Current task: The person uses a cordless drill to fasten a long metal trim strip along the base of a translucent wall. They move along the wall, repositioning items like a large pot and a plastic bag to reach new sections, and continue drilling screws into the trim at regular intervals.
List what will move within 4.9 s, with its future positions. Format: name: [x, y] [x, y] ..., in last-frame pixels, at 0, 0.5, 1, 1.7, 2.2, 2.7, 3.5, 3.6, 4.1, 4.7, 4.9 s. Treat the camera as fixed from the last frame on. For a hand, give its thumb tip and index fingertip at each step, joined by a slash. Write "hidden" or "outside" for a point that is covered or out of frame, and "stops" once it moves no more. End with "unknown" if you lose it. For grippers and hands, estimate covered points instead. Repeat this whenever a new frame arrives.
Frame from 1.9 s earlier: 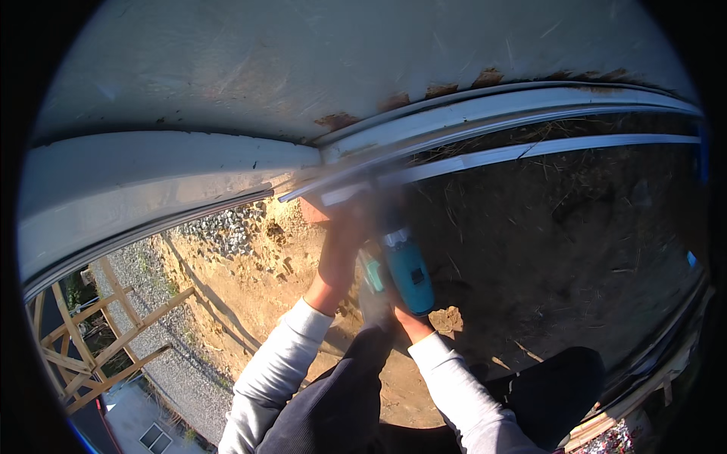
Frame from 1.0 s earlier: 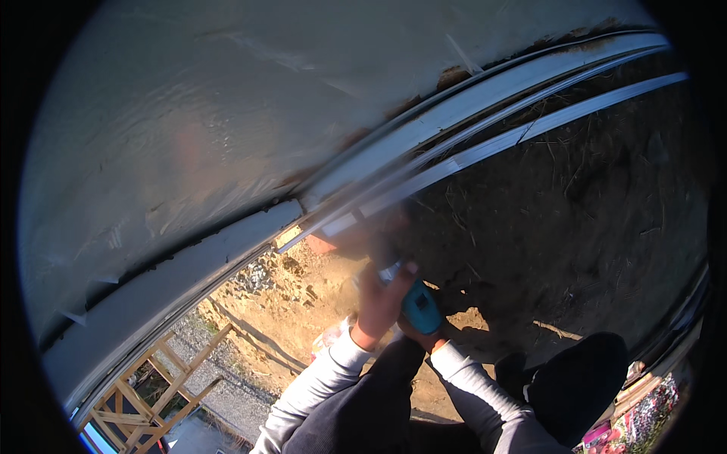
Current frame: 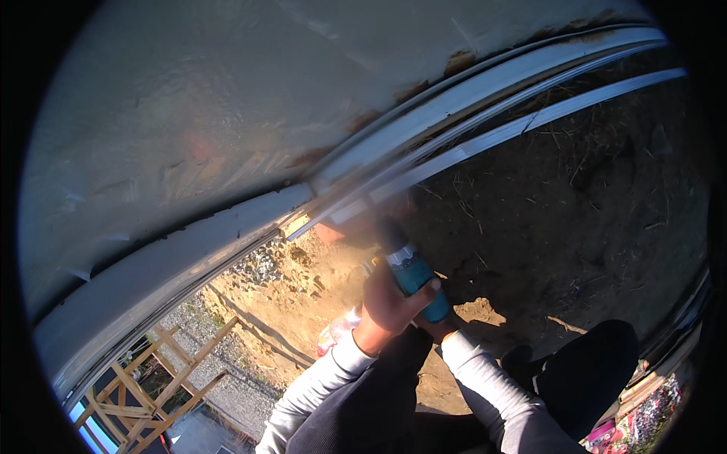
teal cordless drill: [411, 276] [418, 289] [416, 288] [416, 282] [412, 272] [410, 271] [418, 276] [416, 273] [410, 273] [412, 263] [412, 262]
left hand: [435, 284]/[412, 263] [419, 261]/[414, 263] [415, 259]/[411, 259] [409, 252]/[408, 247] [399, 226]/[406, 207] [382, 227]/[393, 219] [388, 236]/[397, 226] [391, 237]/[397, 224] [414, 246]/[399, 226] [419, 241]/[405, 214] [419, 240]/[405, 215]
right hand: [397, 299]/[408, 278] [391, 293]/[397, 277] [390, 296]/[396, 280] [394, 288]/[398, 268] [387, 278]/[389, 253] [387, 276]/[386, 257] [403, 299]/[390, 253] [389, 293]/[396, 243] [381, 286]/[393, 255] [384, 281]/[397, 249] [387, 278]/[400, 251]

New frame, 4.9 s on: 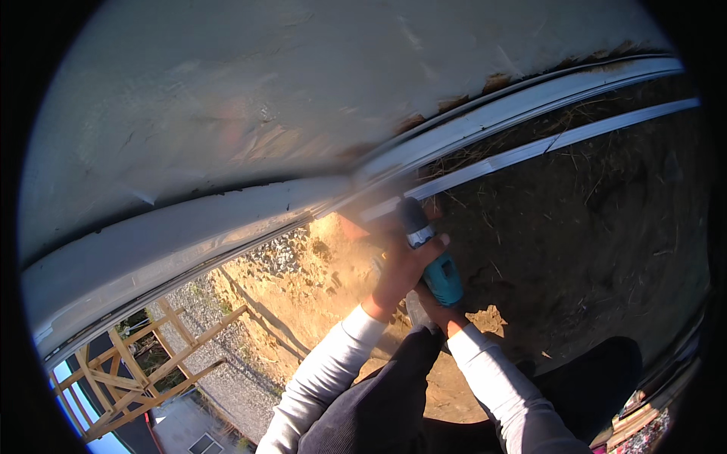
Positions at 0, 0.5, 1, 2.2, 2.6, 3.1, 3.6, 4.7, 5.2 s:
teal cordless drill: [433, 263] [434, 262] [454, 267] [602, 300] [550, 374] hidden hidden hidden hidden
left hand: [444, 240]/[432, 216] [441, 235]/[432, 218] [393, 227]/[394, 219] [447, 307]/[441, 290] [401, 336]/[400, 328] outside unknown
right hand: [405, 278]/[420, 255] [408, 270]/[420, 243] [428, 284]/[434, 261] [584, 310]/[576, 304] [530, 388]/[523, 373] unknown

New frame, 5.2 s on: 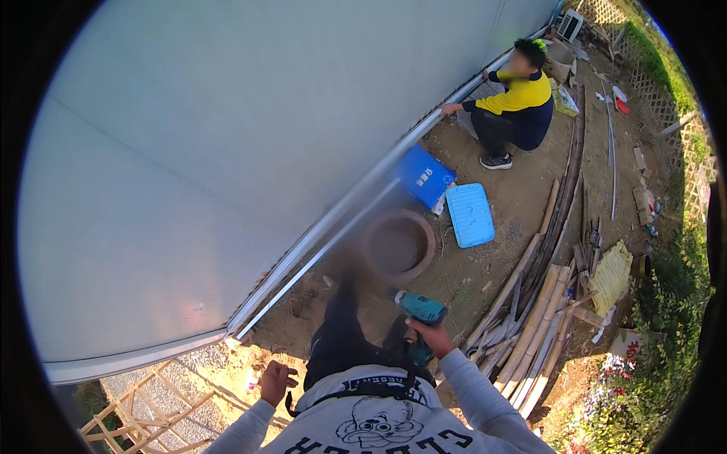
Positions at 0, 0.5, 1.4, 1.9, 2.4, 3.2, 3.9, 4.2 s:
teal cordless drill: [420, 310] [351, 279] [345, 257] [345, 254] [330, 266] [336, 260] [341, 255] [343, 254]
left hand: [288, 365]/[289, 368] [319, 248]/[327, 250] [326, 229]/[331, 233] [328, 232]/[332, 233] [319, 228]/[323, 227] [324, 228]/[326, 228] [338, 243]/[337, 243] [339, 239]/[340, 241]
right hand: [408, 322]/[411, 322] [343, 287]/[346, 281] [337, 262]/[337, 262] [337, 255]/[335, 255] [335, 252]/[334, 253] [336, 253]/[335, 253] [331, 259]/[331, 259] [334, 260]/[333, 259]

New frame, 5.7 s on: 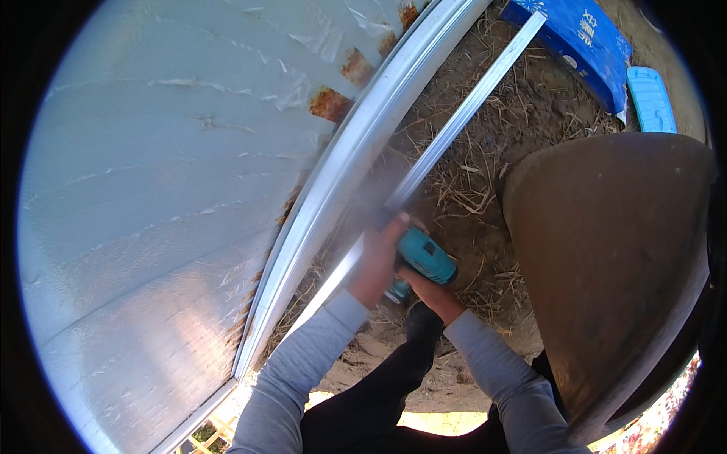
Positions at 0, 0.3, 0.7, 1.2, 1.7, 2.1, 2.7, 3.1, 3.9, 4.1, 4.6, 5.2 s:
teal cordless drill: [421, 252] [421, 252] [422, 252] [421, 253] [420, 253] [417, 250] [414, 241] [411, 238] [453, 325] [483, 404] hidden hidden
left hand: [404, 214]/[407, 216] [404, 214]/[407, 216] [404, 215]/[409, 215] [405, 216]/[405, 215] [404, 217]/[402, 212] [399, 212]/[405, 214] [392, 205]/[405, 213] [390, 199]/[402, 206] [378, 362]/[376, 346] outside unknown
right hand: [393, 268]/[397, 245] [393, 268]/[397, 244] [395, 269]/[398, 246] [393, 268]/[398, 245] [393, 268]/[398, 246] [391, 264]/[397, 241] [387, 259]/[387, 249] [385, 255]/[384, 249] [435, 339]/[436, 329] [471, 419]/[474, 413] unknown

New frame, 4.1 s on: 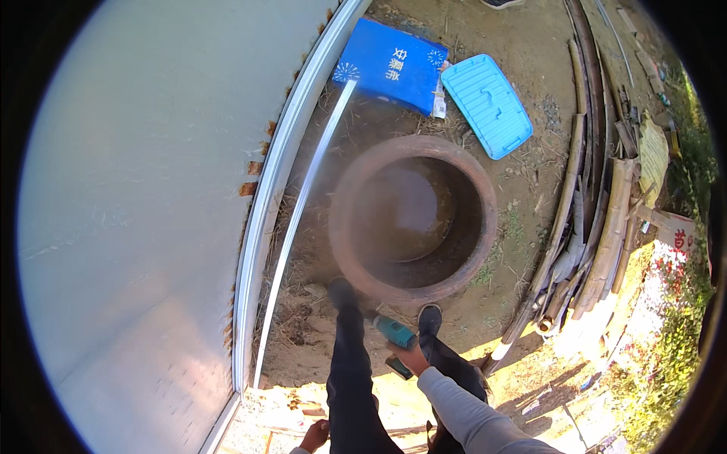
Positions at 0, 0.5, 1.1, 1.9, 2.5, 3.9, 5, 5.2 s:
teal cordless drill: [393, 331] [574, 353] [688, 225] hidden hidden outside outside outside
left hand: [328, 420]/[332, 424] outside [592, 255]/[581, 248] [622, 37]/[613, 42] unknown
right hand: [388, 344]/[391, 340] [563, 354]/[559, 356] [683, 222]/[682, 227] unknown

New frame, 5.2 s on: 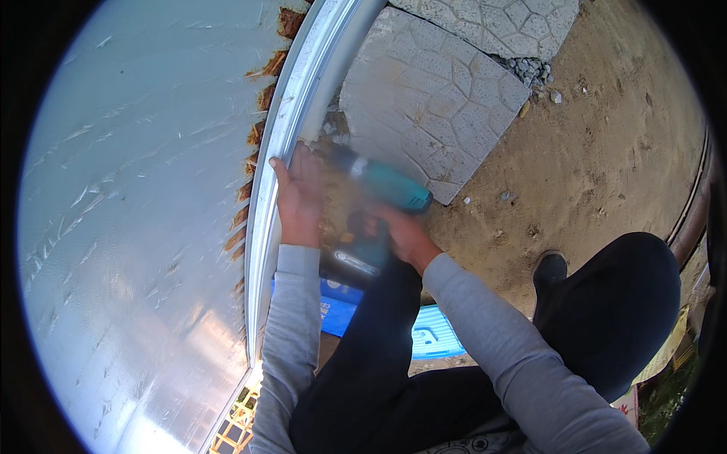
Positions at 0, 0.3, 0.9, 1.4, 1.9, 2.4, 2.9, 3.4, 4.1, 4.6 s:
teal cordless drill: [386, 186] [384, 182] [381, 185] [377, 189] [372, 195] [354, 192] [371, 196] [389, 198] stops
left hand: [270, 159]/[293, 145] [269, 159]/[286, 147] [268, 159]/[295, 145] [269, 160]/[296, 144] [281, 153]/[293, 139] [287, 145]/[293, 137] [312, 144]/[319, 132] [367, 158]/[363, 156] [363, 154]/[368, 161] [361, 154]/[361, 157]
right hand: [368, 205]/[365, 210] [361, 200]/[360, 205] [359, 202]/[355, 209] [354, 211]/[351, 215] [349, 222]/[348, 234] [339, 215]/[334, 210] [351, 220]/[348, 221] [370, 223]/[361, 221] [369, 221]/[365, 207] [367, 224]/[364, 204]

